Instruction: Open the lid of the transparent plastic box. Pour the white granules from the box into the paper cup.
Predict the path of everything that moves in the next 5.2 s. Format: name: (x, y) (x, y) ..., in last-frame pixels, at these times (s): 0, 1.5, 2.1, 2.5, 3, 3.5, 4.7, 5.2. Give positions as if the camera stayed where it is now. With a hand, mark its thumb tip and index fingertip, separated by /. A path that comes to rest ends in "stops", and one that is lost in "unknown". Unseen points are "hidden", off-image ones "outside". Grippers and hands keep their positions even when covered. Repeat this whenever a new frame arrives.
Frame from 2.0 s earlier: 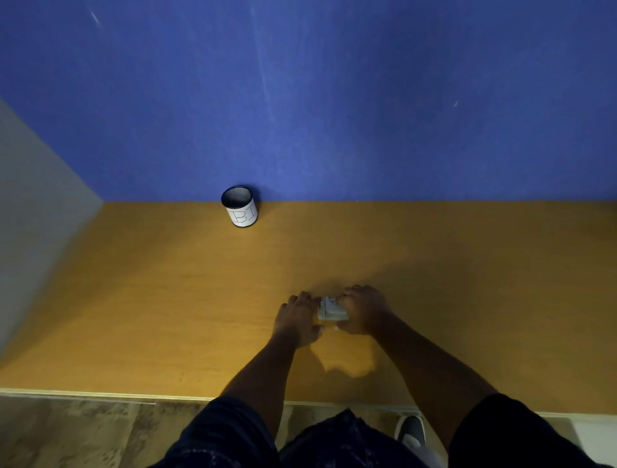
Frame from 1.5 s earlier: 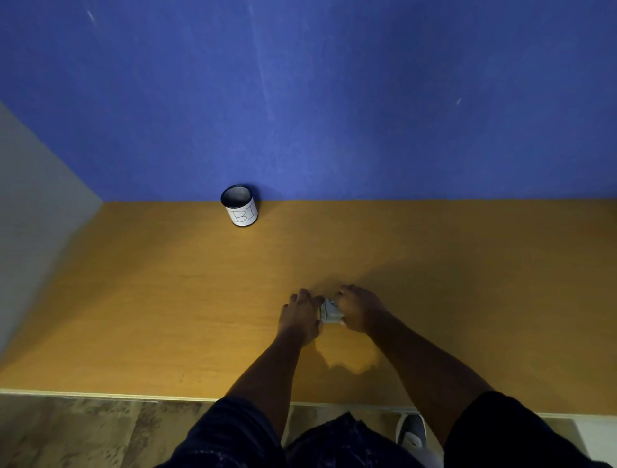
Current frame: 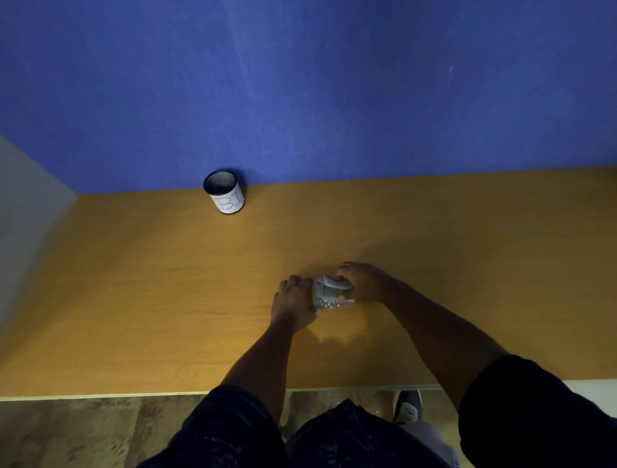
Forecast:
gray hole punch body (shell): (330, 289) (397, 281) stops
transparent plastic box tray: (335, 302) (335, 297) (335, 297) (334, 300) (336, 295) (322, 265) (247, 186) (230, 179)
left hand: (320, 312)/(312, 282) (319, 313)/(315, 286) (319, 313)/(315, 285) (319, 314)/(317, 286) (318, 310)/(320, 282) (308, 279)/(303, 255) (225, 212)/(204, 188) (222, 215)/(205, 191)
right hand: (342, 298)/(340, 279) (390, 284)/(413, 290) (352, 309)/(351, 277) (353, 310)/(350, 287) (350, 309)/(350, 282) (340, 267)/(339, 256) (264, 190)/(263, 186) (242, 174)/(243, 172)

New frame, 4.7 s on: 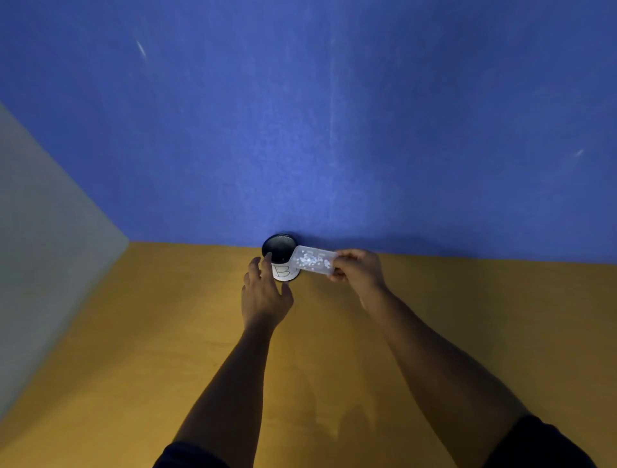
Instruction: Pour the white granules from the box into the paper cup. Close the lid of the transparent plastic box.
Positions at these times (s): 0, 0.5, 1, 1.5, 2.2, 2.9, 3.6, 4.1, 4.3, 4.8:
transparent plastic box tray: (314, 260) (294, 248) (277, 249) (277, 246) (306, 253) (316, 336) (312, 337) (311, 335) (310, 328) (301, 273)
left hand: (286, 287)/(266, 256) (280, 288)/(265, 258) (274, 283)/(262, 254) (276, 283)/(263, 254) (295, 286)/(270, 255) (306, 357)/(294, 326) (303, 357)/(293, 330) (304, 354)/(294, 327) (302, 346)/(295, 320) (293, 291)/(281, 263)
right hand: (334, 267)/(333, 261) (308, 243)/(309, 240) (288, 240)/(285, 237) (285, 230)/(284, 230) (327, 250)/(327, 244) (333, 318)/(333, 318) (320, 308)/(323, 307) (320, 319)/(319, 318) (317, 318)/(318, 321) (318, 265)/(320, 273)

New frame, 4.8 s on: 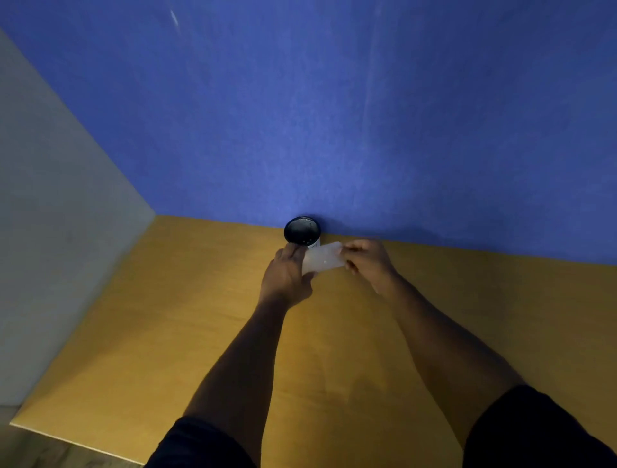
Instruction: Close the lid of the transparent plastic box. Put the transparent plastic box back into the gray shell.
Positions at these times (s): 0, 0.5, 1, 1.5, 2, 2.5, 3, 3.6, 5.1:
gray hole punch body (shell): hidden hidden hidden hidden hidden (513, 401) (506, 399) (434, 365) (426, 351)
transparent plastic box tray: (323, 258) (305, 226) (306, 232) (333, 239) (403, 321) (417, 378) (418, 379) (425, 379) (423, 364)
left hand: (314, 274)/(303, 246) (315, 269)/(285, 227) (320, 274)/(289, 230) (329, 264)/(302, 222) (390, 334)/(380, 297) (406, 394)/(399, 354) (409, 401)/(398, 364) (423, 395)/(417, 359) (405, 362)/(403, 353)
right hand: (341, 251)/(342, 258) (319, 214)/(320, 221) (317, 221)/(320, 225) (354, 234)/(355, 233) (425, 322)/(425, 317) (501, 415)/(530, 406) (502, 399)/(524, 406) (442, 386)/(442, 355) (449, 369)/(445, 344)

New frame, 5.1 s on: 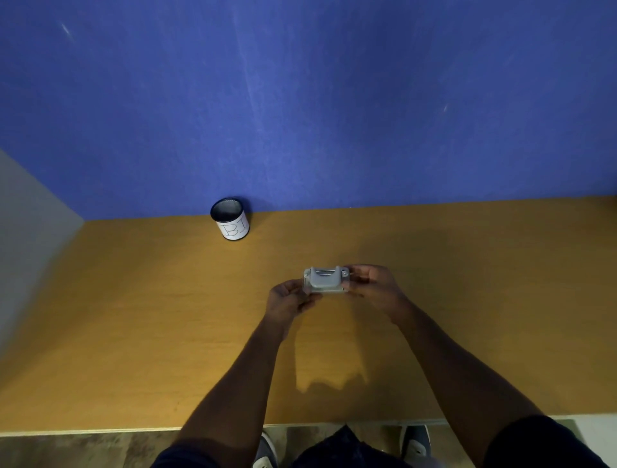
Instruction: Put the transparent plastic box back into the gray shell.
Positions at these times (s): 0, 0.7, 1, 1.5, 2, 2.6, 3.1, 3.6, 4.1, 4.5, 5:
gray hole punch body (shell): (326, 279) (325, 277) (325, 278) (328, 302) (324, 292) (329, 298) (330, 305) (333, 297) (342, 279) (336, 279) (333, 283)
transparent plastic box tray: (326, 290) (325, 288) hidden hidden hidden hidden hidden hidden (339, 270) (336, 269) hidden
left hand: (311, 290)/(312, 286) (308, 286)/(311, 283) (308, 278)/(311, 275) (319, 289)/(323, 283) (310, 280)/(318, 277) (319, 296)/(328, 279) (327, 288)/(328, 283) (323, 291)/(331, 281) (324, 286)/(326, 275) (316, 277)/(317, 270) (312, 278)/(314, 280)
right hand: (343, 287)/(341, 272) (343, 287)/(342, 276) (339, 300)/(339, 283) (327, 281)/(328, 279) (334, 276)/(330, 269) (338, 282)/(335, 276) (330, 278)/(328, 278) (332, 274)/(334, 270) (358, 265)/(356, 265) (354, 275)/(349, 269) (350, 277)/(345, 278)

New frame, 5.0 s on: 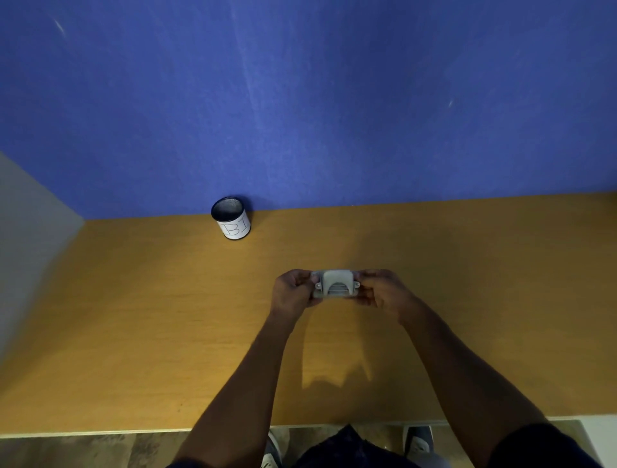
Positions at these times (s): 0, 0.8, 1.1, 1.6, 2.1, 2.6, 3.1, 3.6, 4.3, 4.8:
gray hole punch body (shell): (336, 284) (333, 269) (335, 277) (329, 263) (331, 265) (337, 263) (333, 274) (329, 273) (335, 286) (339, 315)
transparent plastic box tray: hidden hidden hidden hidden hidden hidden (330, 282) (330, 283) (336, 309) (340, 326)
left hand: (315, 278)/(317, 280) (322, 289)/(325, 286) (329, 300)/(329, 295) (333, 287)/(330, 285) (338, 294)/(334, 291) (314, 261)/(320, 262) (311, 269)/(316, 256) (311, 280)/(312, 277) (313, 291)/(314, 284) (322, 321)/(320, 317)
right hand: (353, 277)/(348, 278) (338, 278)/(336, 269) (342, 284)/(338, 279) (331, 293)/(330, 277) (342, 288)/(336, 272) (351, 281)/(343, 264) (356, 275)/(348, 268) (348, 277)/(344, 265) (358, 293)/(355, 276) (361, 314)/(363, 326)

